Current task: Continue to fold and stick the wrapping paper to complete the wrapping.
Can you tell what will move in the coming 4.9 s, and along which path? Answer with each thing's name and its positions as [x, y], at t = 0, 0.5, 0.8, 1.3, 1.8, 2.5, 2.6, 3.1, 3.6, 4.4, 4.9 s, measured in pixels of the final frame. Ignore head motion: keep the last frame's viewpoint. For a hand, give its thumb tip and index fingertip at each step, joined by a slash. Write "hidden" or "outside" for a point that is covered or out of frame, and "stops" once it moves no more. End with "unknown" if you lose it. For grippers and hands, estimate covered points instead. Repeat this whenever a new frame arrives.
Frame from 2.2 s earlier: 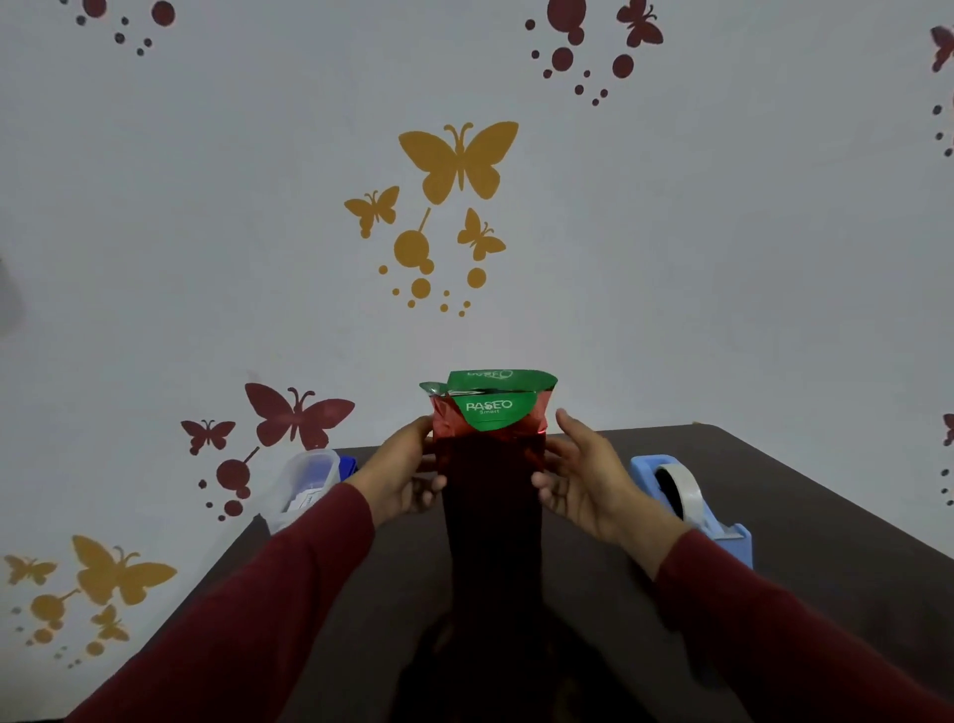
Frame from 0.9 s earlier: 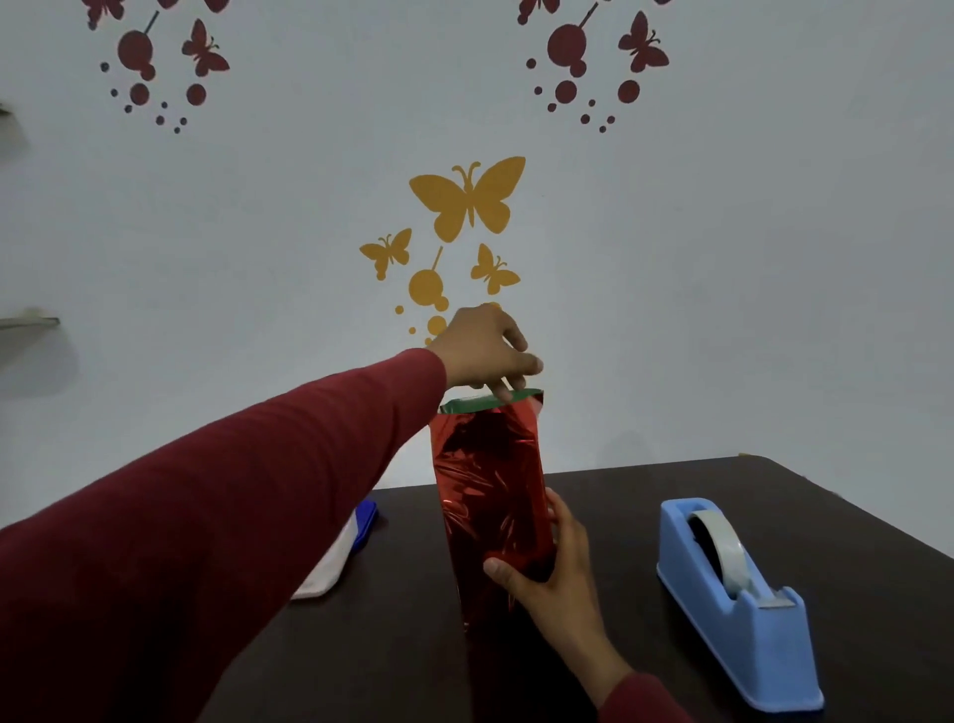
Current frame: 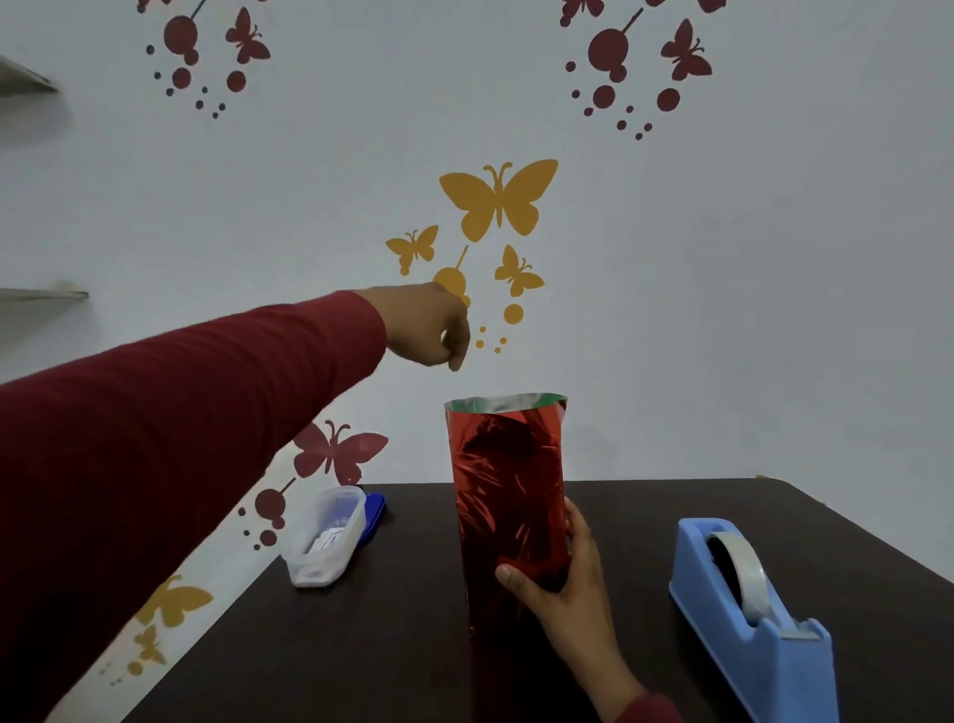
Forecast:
red foil-wrapped package: [510, 507] [515, 526] [515, 526] [515, 526] [515, 526] [515, 526] [515, 526] [515, 526] [515, 526] [512, 533] [517, 536]
piece of clear tape: hidden hidden hidden hidden hidden [826, 636] [831, 630] [708, 503] [552, 420] [508, 406] [506, 441]
left hand: [441, 349]/[453, 370] [642, 469]/[670, 470] [797, 654]/[761, 530] [807, 682]/[745, 536] [808, 695]/[750, 540] [788, 658]/[767, 548] [803, 632]/[796, 561] [686, 482]/[687, 461] [475, 349]/[476, 339] [503, 452]/[498, 433] [502, 467]/[499, 428]
right hand: [495, 569]/[563, 492] [668, 526]/[678, 510] [777, 568]/[807, 605] [754, 616]/[769, 628] [784, 594]/[773, 598] [835, 643]/[820, 666] [861, 602]/[824, 618] [731, 512]/[723, 473] [555, 423]/[574, 375] [509, 408]/[527, 350] [509, 445]/[520, 378]

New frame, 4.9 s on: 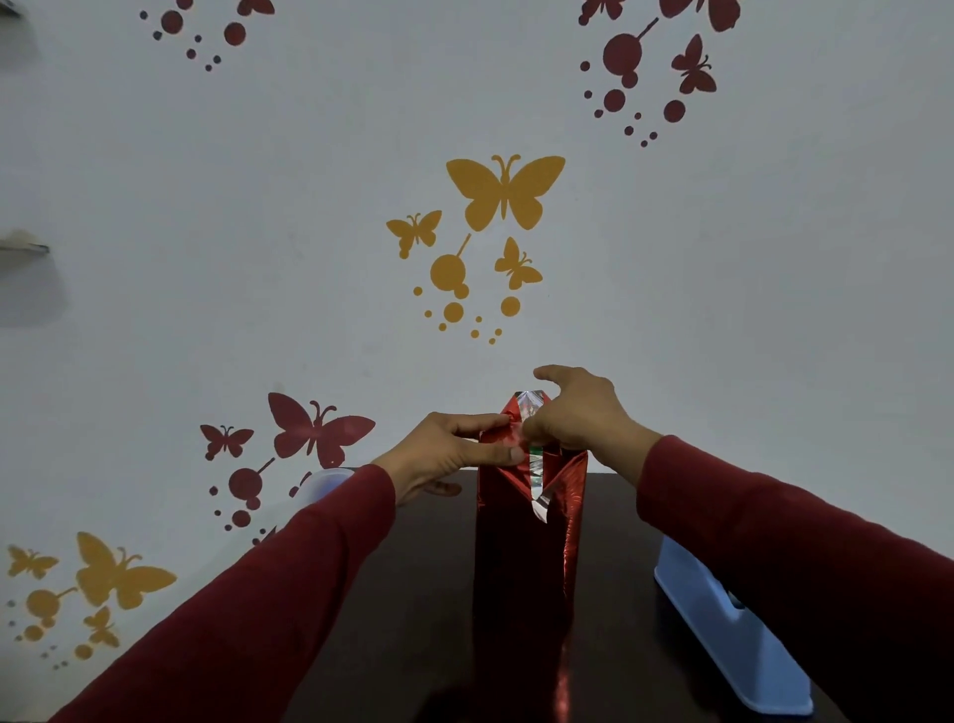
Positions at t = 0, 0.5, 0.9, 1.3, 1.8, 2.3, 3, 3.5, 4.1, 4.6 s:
red foil-wrapped package: [529, 522] [528, 521] [528, 520] [527, 523] [527, 521] [510, 509] stops
piece of clear tape: hidden hidden hidden hidden hidden hidden hidden hidden [807, 634] [808, 592]
left hand: [524, 455]/[516, 417] [523, 453]/[515, 418] [522, 456]/[515, 418] [521, 454]/[515, 417] [524, 447]/[521, 408] [675, 500]/[686, 494] [788, 677]/[745, 535] [780, 680]/[742, 540] [772, 620]/[750, 552] [800, 587]/[821, 567]
right hand: [526, 434]/[534, 370] [523, 433]/[536, 360] [512, 434]/[526, 381] [519, 440]/[528, 383] [562, 418]/[569, 389] [722, 542]/[723, 552] [745, 579]/[741, 588] [782, 620]/[765, 615] [824, 608]/[793, 645] [854, 549]/[790, 594]

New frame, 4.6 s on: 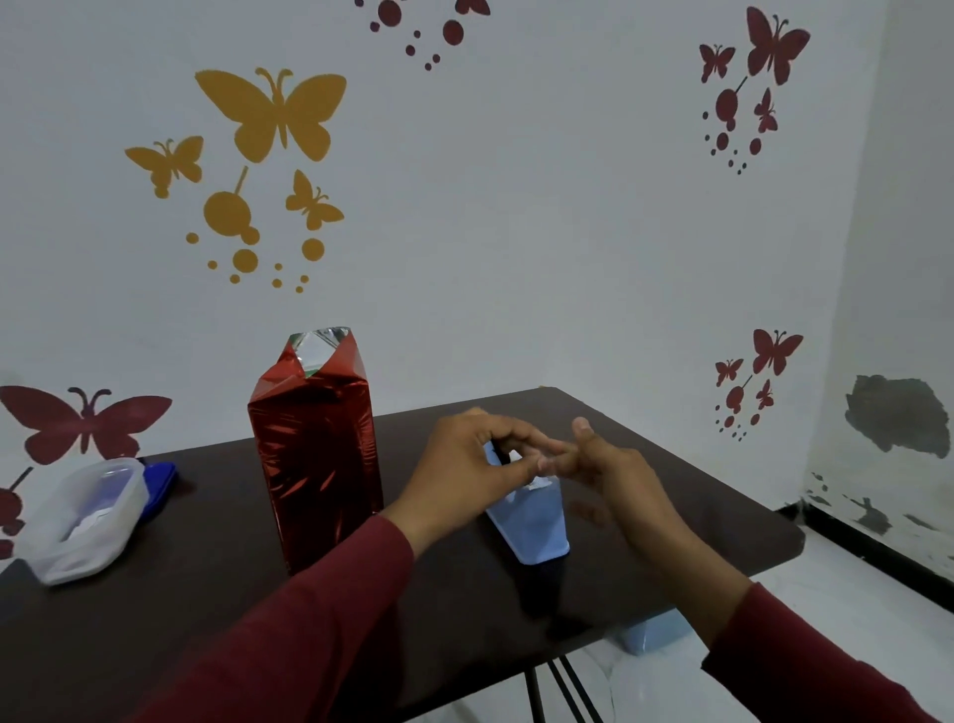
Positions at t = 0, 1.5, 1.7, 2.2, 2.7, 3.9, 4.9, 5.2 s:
piece of clear tape: [543, 464] [367, 369] [354, 366] [341, 356] [311, 365] [309, 376] [318, 377] [318, 381]
left hand: [538, 461]/[548, 441] [316, 344]/[320, 310] [312, 291]/[318, 283] [332, 383]/[336, 363] [329, 395]/[332, 368] [333, 397]/[334, 368] [324, 386]/[329, 355] [276, 320]/[285, 311]
right hand: [573, 422]/[532, 468] [360, 368]/[411, 319] [347, 368]/[404, 325] [344, 351]/[391, 311] [323, 365]/[353, 345] [316, 378]/[333, 352] [348, 356]/[349, 361] [424, 382]/[422, 391]

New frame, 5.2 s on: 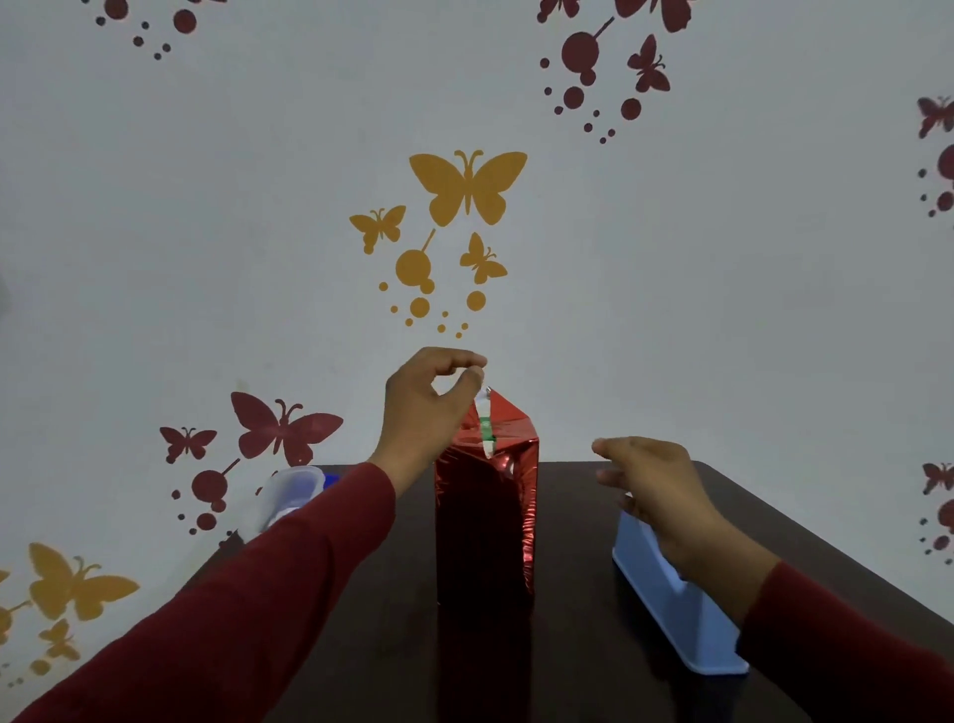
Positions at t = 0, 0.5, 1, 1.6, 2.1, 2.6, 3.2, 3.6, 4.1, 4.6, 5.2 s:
piece of clear tape: hidden hidden hidden hidden [759, 615] [771, 607] [778, 606] [756, 569] [593, 436] [520, 409] [510, 397]
left hand: [476, 370]/[485, 363] [720, 617]/[710, 528] [735, 642]/[682, 512] [722, 652]/[689, 513] [718, 601]/[715, 560] [784, 611]/[768, 609] [773, 575]/[759, 575] [707, 527]/[720, 523] [497, 480]/[499, 382] [499, 415]/[488, 423] [487, 415]/[476, 417]
right hand: [599, 445]/[594, 453] [717, 543]/[743, 587] [687, 536]/[683, 553] [727, 601]/[717, 580] [780, 612]/[750, 609] [812, 599]/[759, 604] [785, 616]/[797, 586] [773, 586]/[786, 558] [595, 435]/[633, 389] [511, 407]/[563, 387] [508, 389]/[555, 376]

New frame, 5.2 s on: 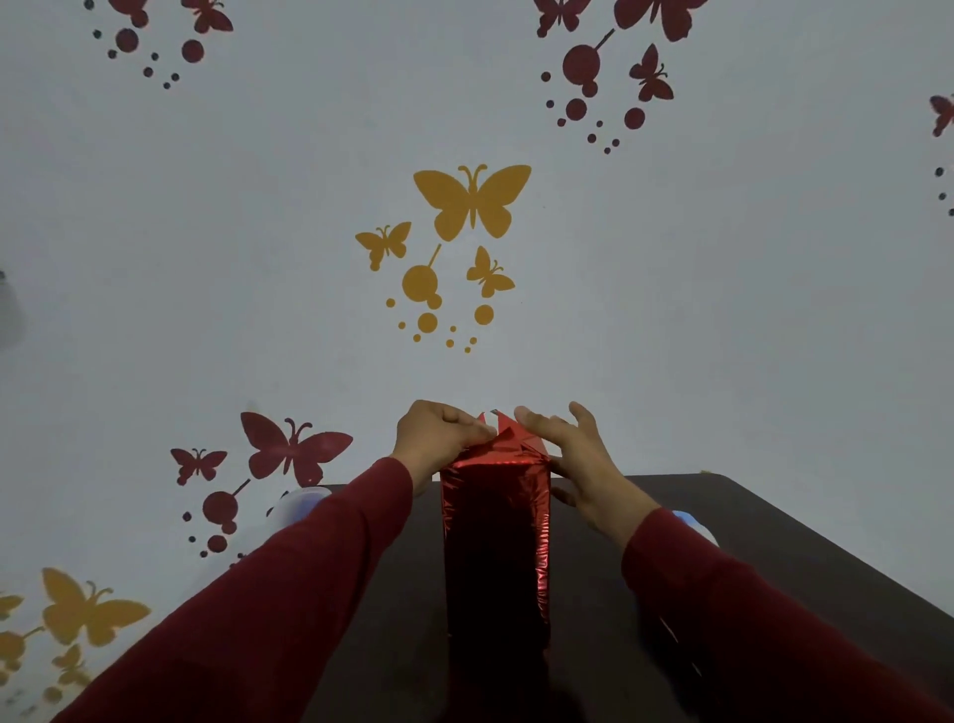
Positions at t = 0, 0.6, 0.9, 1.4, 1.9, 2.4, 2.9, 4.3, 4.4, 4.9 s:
piece of clear tape: [520, 414] [515, 440] [509, 444] [524, 394] [482, 422] [486, 428] [489, 439] [499, 444] stops
left hand: [497, 433]/[486, 436] [482, 452]/[475, 452] [477, 438]/[479, 445] [479, 456]/[477, 449] [477, 457]/[476, 446] [479, 458]/[476, 444] [479, 458]/[474, 444] [456, 439]/[462, 456] [447, 433]/[456, 454] [579, 495]/[587, 478]
right hand: [518, 407]/[567, 391] [511, 432]/[548, 390] [507, 442]/[557, 389] [523, 389]/[563, 346] [491, 426]/[481, 388] [493, 432]/[498, 401] [499, 443]/[502, 402] [518, 441]/[523, 404] [537, 439]/[532, 406] [630, 482]/[630, 488]

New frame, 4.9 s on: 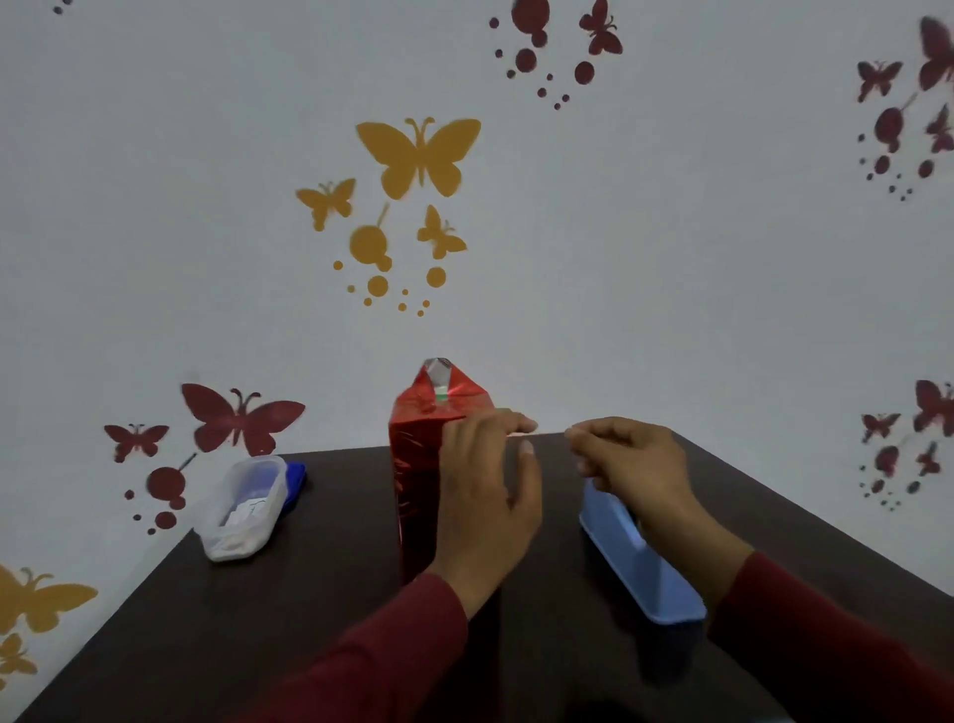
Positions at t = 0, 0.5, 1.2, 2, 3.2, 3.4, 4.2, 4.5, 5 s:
red foil-wrapped package: [428, 465] [428, 465] [428, 465] [428, 465] [428, 465] [428, 465] [447, 485] stops
piece of clear tape: hidden hidden hidden [675, 544] [586, 428] [534, 414] [458, 401] stops
left hand: [525, 444]/[531, 427] [684, 562]/[627, 466] [676, 566]/[637, 479] [659, 570]/[643, 484] [579, 417]/[578, 404] [523, 402]/[521, 390] [439, 404]/[430, 409] stops
right hand: [573, 431]/[573, 436] [660, 519]/[672, 542] [665, 521]/[661, 534] [678, 558]/[666, 552] [598, 435]/[596, 392] [546, 419]/[547, 379] [475, 400]/[479, 372] [481, 401]/[483, 372] [472, 410]/[466, 396]

